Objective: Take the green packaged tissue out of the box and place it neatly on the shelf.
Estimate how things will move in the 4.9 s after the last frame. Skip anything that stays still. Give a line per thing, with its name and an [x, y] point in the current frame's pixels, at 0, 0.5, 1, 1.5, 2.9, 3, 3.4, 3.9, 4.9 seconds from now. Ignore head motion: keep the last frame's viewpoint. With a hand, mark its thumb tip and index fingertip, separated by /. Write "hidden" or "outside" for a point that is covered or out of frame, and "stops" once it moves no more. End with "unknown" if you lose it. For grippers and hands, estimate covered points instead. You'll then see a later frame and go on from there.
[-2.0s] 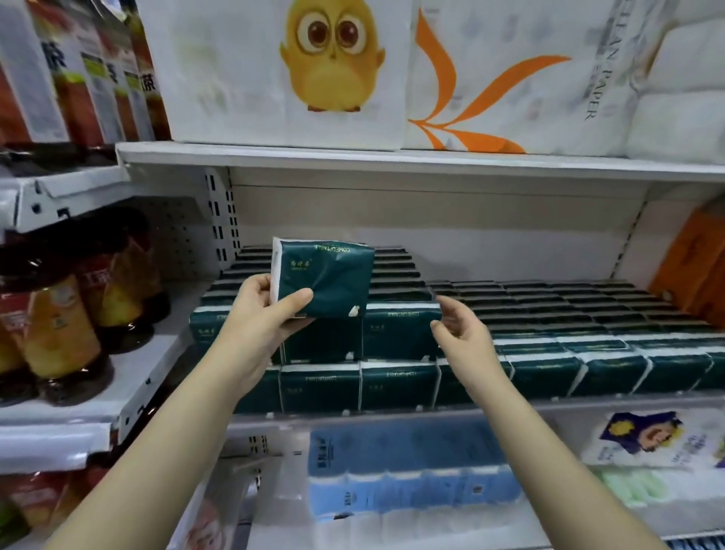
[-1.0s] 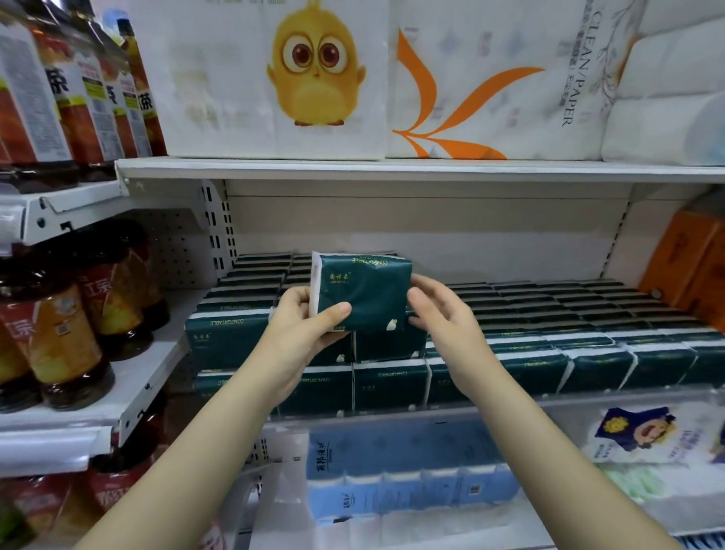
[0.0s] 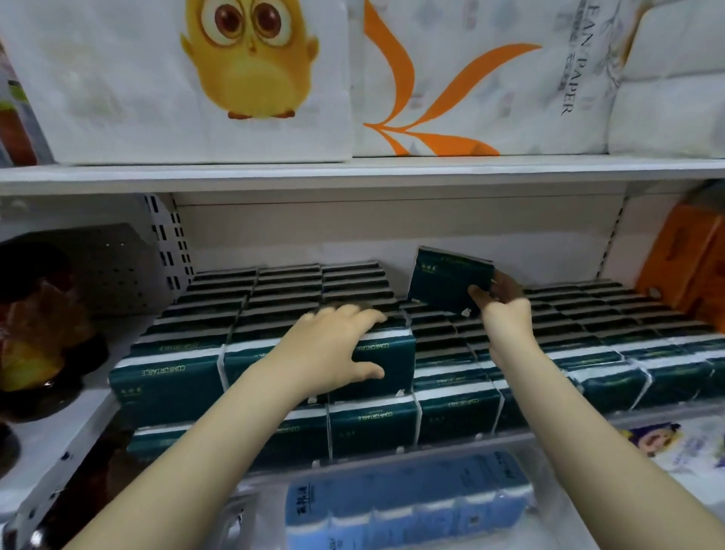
green tissue pack: [451, 281] [409, 279] [407, 284] [408, 283] [400, 272] stops
left hand: [387, 364]/[389, 304] [399, 364]/[413, 291] [406, 368]/[413, 290] [421, 335]/[403, 277] outside/[571, 545] outside outside outside outside
right hand: [472, 287]/[478, 269] [436, 272]/[439, 258] [429, 279]/[434, 259] [422, 278]/[429, 250] outside outside outside outside outside

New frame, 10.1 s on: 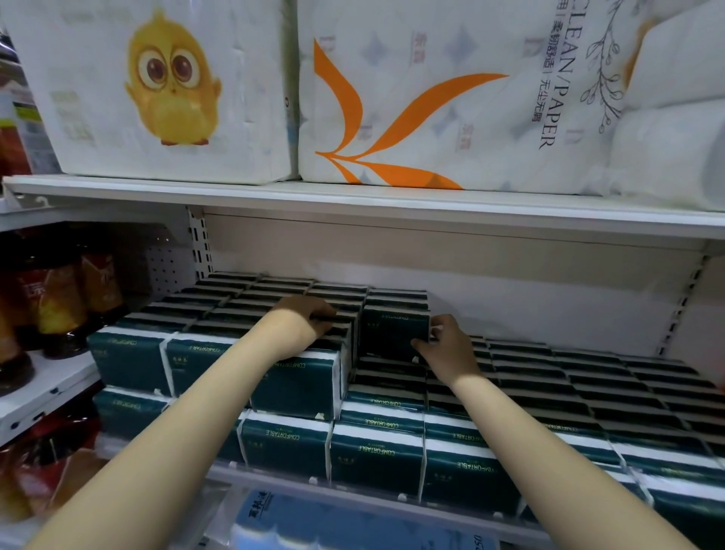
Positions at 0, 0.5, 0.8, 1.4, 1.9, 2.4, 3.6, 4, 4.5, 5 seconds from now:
green tissue pack: [394, 335] [392, 332] [391, 331] [399, 316] stops
left hand: [329, 320]/[334, 308] [325, 308]/[336, 287] [331, 311]/[341, 290] [289, 359]/[299, 313] outside/[265, 513] outside outside outside outside outside
right hand: [413, 339]/[427, 322] [403, 343]/[424, 304] [407, 323]/[439, 293] [384, 368]/[380, 337] outside/[314, 548] outside outside outside outside outside

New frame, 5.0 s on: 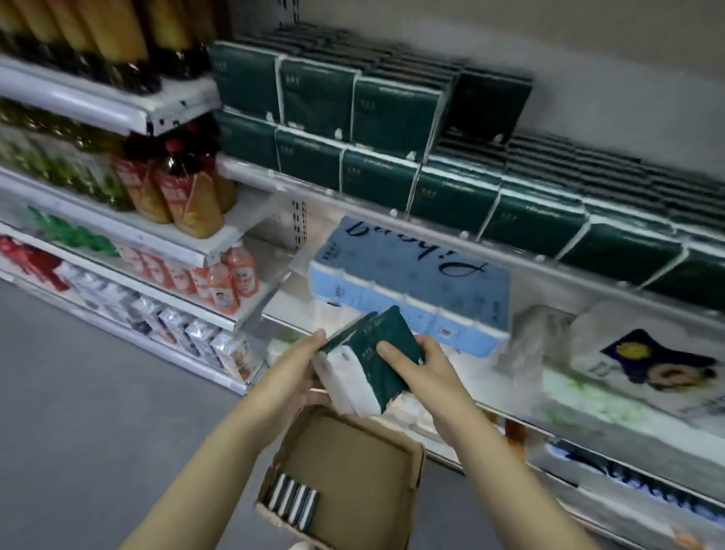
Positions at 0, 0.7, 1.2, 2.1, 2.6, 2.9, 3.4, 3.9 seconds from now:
green tissue pack: [379, 361] [394, 284] [492, 108] [514, 59] [510, 53] outside stops
green tissue pack: [343, 361] [339, 256] [412, 98] [439, 10] [444, 14] [459, 15] [531, 57] [501, 112]
left hand: [325, 333]/[342, 344] [368, 257]/[366, 252] [406, 106]/[407, 110] [412, 7]/[410, 17] [414, 8]/[407, 27] [429, 3]/[416, 14] [478, 17]/[471, 24] [447, 39]/[450, 32]
right hand: [378, 341]/[393, 341] [426, 290]/[433, 278] [502, 174]/[510, 161] [514, 114]/[526, 109] [493, 120]/[510, 114] [555, 58]/[578, 57] [552, 73]/[579, 29] [517, 121]/[546, 92]

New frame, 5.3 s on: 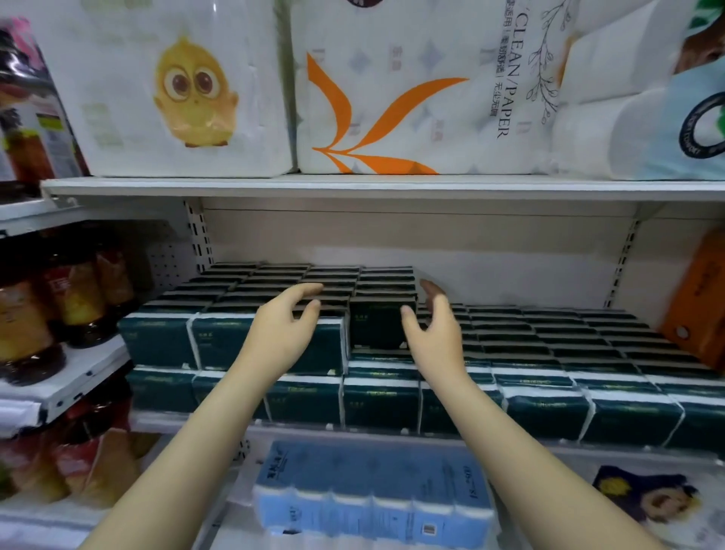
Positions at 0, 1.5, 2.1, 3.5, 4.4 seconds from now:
left hand: [315, 297]/[322, 281] outside outside outside outside/[343, 537]
right hand: [405, 304]/[421, 279] outside outside outside [380, 545]/[390, 510]

